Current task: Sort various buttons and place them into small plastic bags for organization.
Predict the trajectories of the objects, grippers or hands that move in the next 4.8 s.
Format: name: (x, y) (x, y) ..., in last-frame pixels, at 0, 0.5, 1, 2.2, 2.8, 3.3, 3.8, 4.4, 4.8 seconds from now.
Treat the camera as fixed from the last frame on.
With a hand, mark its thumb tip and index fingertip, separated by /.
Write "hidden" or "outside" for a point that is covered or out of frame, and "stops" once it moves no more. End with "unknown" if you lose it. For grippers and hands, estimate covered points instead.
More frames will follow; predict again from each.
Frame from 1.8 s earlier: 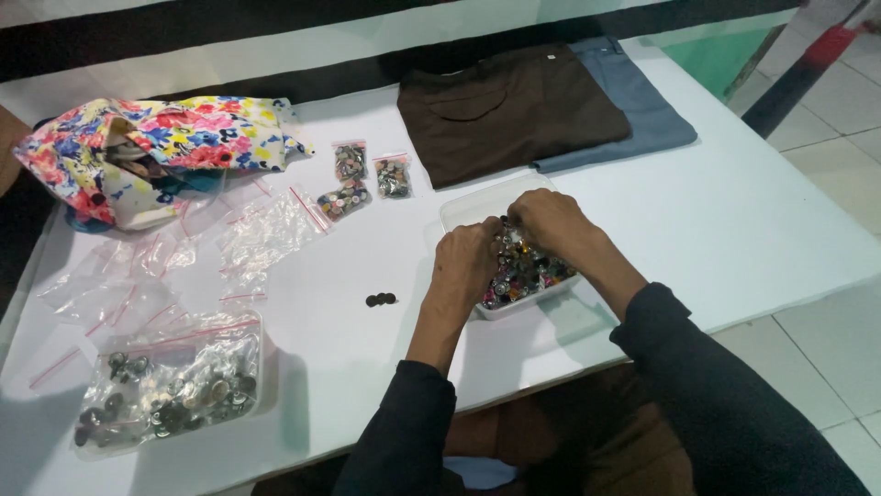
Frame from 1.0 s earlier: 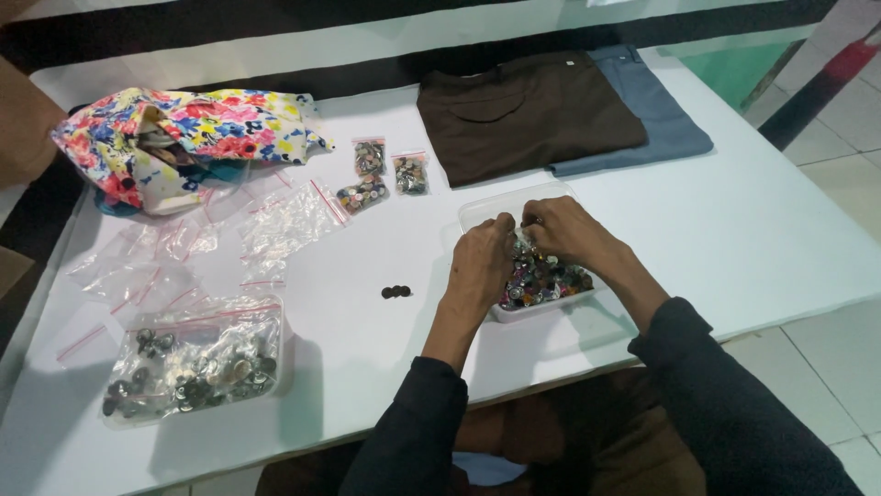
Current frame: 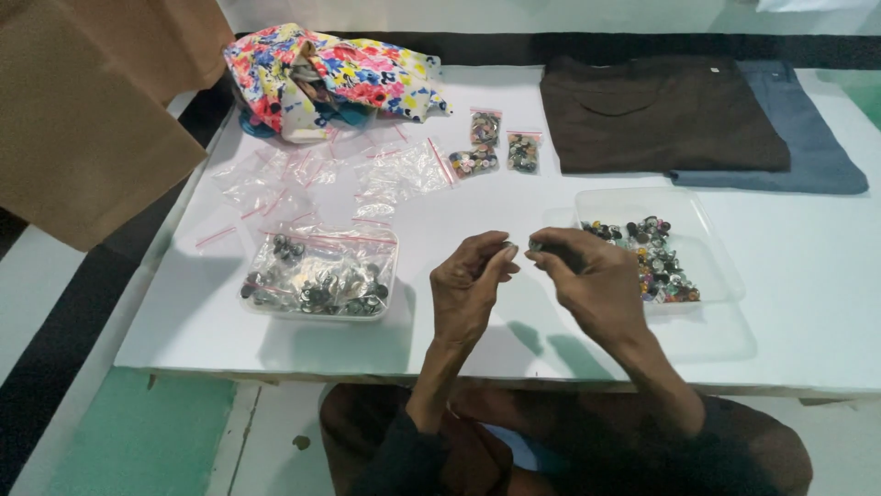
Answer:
left hand: (512, 250)/(508, 236) (485, 271)/(485, 265) (485, 276)/(484, 266) (486, 272)/(485, 271) (622, 235)/(643, 226) (630, 233)/(644, 217) (638, 221)/(651, 212) (625, 223)/(643, 215) (625, 222)/(643, 215)
right hand: (535, 255)/(532, 236) (500, 264)/(500, 259) (494, 270)/(497, 263) (505, 270)/(499, 268) (660, 227)/(651, 214) (664, 214)/(653, 203) (666, 218)/(655, 194) (686, 194)/(670, 187) (674, 204)/(660, 194)

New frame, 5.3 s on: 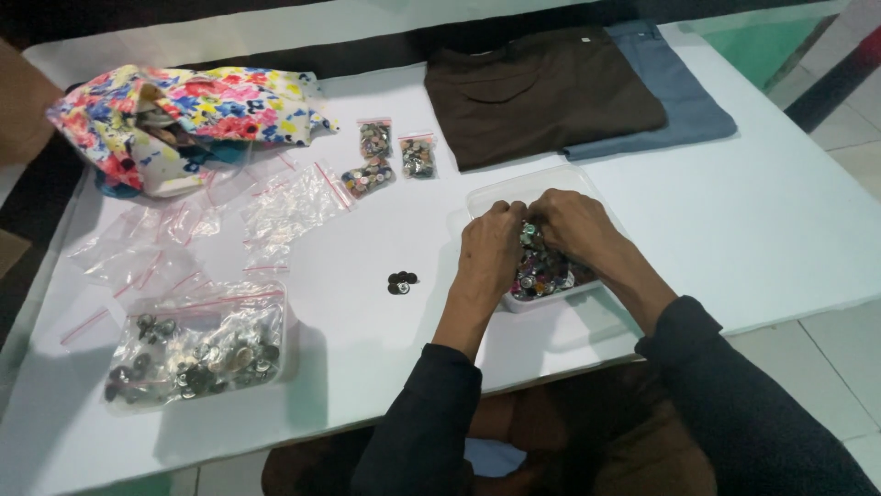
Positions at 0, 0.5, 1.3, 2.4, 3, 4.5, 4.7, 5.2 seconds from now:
left hand: (506, 227)/(521, 219) (484, 234)/(490, 222) (393, 289)/(395, 281) (396, 288)/(391, 270) (397, 285)/(387, 274) (362, 267)/(346, 245) (362, 268)/(349, 246) (368, 267)/(339, 238)
right hand: (544, 221)/(528, 215) (533, 195)/(530, 190) (409, 285)/(407, 270) (404, 289)/(402, 264) (402, 289)/(407, 261) (302, 244)/(296, 238) (303, 229)/(299, 220) (300, 199)/(320, 203)

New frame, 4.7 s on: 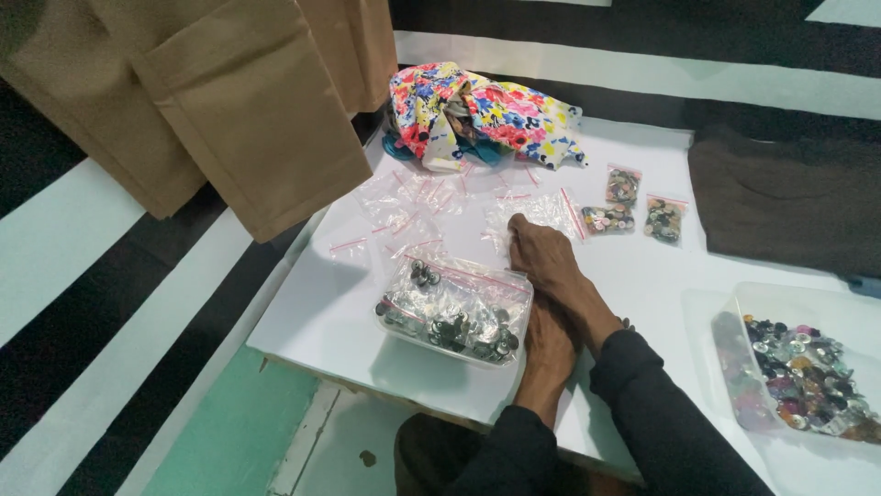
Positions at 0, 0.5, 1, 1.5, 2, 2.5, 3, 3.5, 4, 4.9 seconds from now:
small clear zip bag with red seal: hidden (540, 237) (587, 251) (582, 257) (583, 273) (595, 289) (586, 294) (583, 293) (605, 296) (587, 301)
left hand: (568, 302)/(565, 276) (575, 303)/(566, 265) (595, 279)/(569, 256) (590, 281)/(567, 255) (571, 281)/(557, 241) (571, 265)/(572, 266) (592, 296)/(569, 286) (597, 312)/(549, 278) (607, 318)/(604, 296) (578, 308)/(579, 302)
right hand: (517, 240)/(516, 230) (551, 215)/(559, 225) (597, 248)/(593, 219) (612, 271)/(590, 213) (613, 278)/(608, 230) (617, 297)/(620, 280) (615, 295)/(611, 288) (615, 298)/(610, 294) (616, 309)/(612, 287) (603, 308)/(612, 299)

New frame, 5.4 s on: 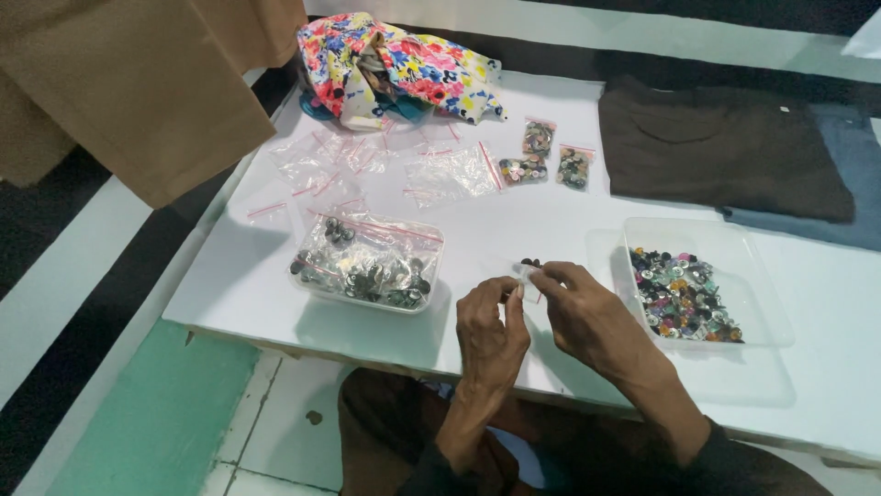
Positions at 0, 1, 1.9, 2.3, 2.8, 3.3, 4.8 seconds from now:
small clear zip bag with red seal: (522, 287) (536, 280) (545, 279) (542, 270) (544, 269) (543, 270) (535, 271)
small bunch of dark buttons: (531, 263) (531, 263) (531, 263) (531, 263) (531, 263) (555, 287) (549, 284)
left hand: (519, 289)/(519, 285) (539, 298)/(546, 285) (533, 290)/(533, 288) (526, 280)/(533, 276) (528, 279)/(538, 273) (525, 280)/(534, 268) (530, 274)/(528, 263)
right hand: (551, 294)/(531, 281) (561, 275)/(546, 276) (572, 287)/(554, 282) (577, 286)/(551, 271) (581, 281)/(562, 259) (570, 287)/(558, 276) (553, 259)/(541, 237)

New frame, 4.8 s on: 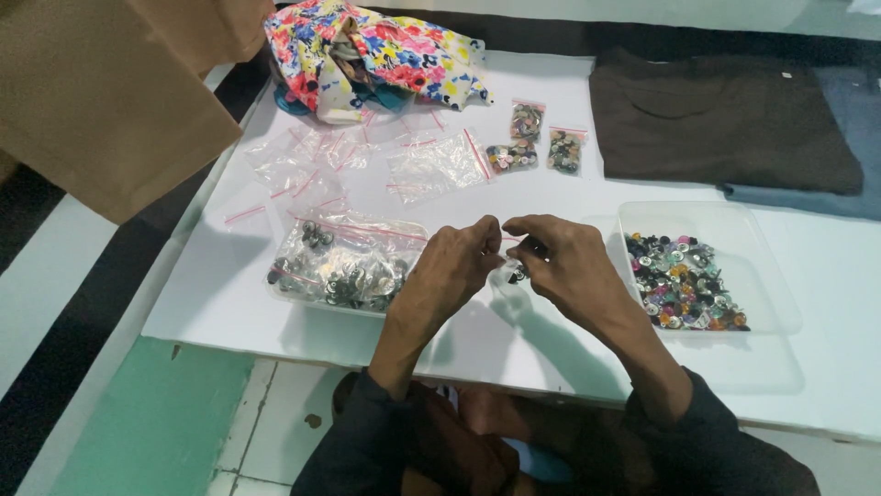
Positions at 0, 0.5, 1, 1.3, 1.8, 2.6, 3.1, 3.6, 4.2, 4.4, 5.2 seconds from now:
small clear zip bag with red seal: (502, 260) (496, 257) (499, 260) (496, 262) (492, 256) (492, 255) (486, 255) (489, 258) (513, 263) (513, 269) (514, 287)
small bunch of dark buttons: (518, 273) (518, 272) (514, 273) (514, 273) (519, 279) (490, 271) (484, 267) (489, 271) (511, 273) (508, 283) (511, 301)
left hand: (498, 264)/(495, 252) (484, 259)/(486, 248) (495, 261)/(496, 250) (491, 259)/(493, 250) (480, 256)/(481, 245) (488, 257)/(487, 244) (478, 253)/(475, 242) (481, 253)/(484, 250) (504, 272)/(500, 263) (513, 268)/(501, 259) (523, 268)/(507, 273)
right hand: (518, 247)/(506, 226) (534, 268)/(524, 259) (518, 248)/(506, 235) (519, 248)/(506, 235) (518, 278)/(514, 267) (498, 238)/(496, 223) (506, 260)/(503, 246) (494, 242)/(490, 227) (531, 272)/(518, 261) (535, 270)/(524, 248) (542, 280)/(534, 260)

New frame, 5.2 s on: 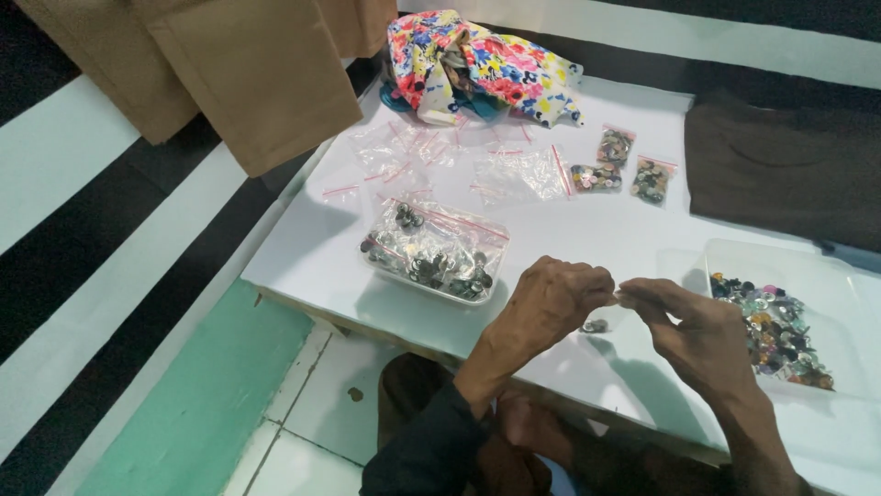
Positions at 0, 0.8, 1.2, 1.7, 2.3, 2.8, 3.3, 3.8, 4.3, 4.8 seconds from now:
small clear zip bag with red seal: (600, 311) (610, 303) (556, 280) (468, 237) (461, 233) (473, 234) stops
small bunch of dark buttons: (595, 325) (599, 318) (576, 289) (475, 223) (466, 221) (474, 224) stops
left hand: (615, 294)/(597, 296) (606, 288)/(597, 287) (535, 286)/(524, 274) (456, 280)/(465, 274) (499, 284)/(473, 260) (509, 292)/(480, 259) (512, 291)/(481, 257) (511, 289)/(481, 257) (512, 296)/(485, 265) (745, 333)/(760, 321)
right hand: (630, 310)/(626, 288) (614, 315)/(607, 312) (589, 276)/(580, 267) (470, 220)/(472, 208) (481, 239)/(468, 204) (488, 238)/(470, 208) (489, 231)/(473, 201) (486, 233)/(470, 204) (500, 230)/(487, 192) (765, 225)/(754, 219)

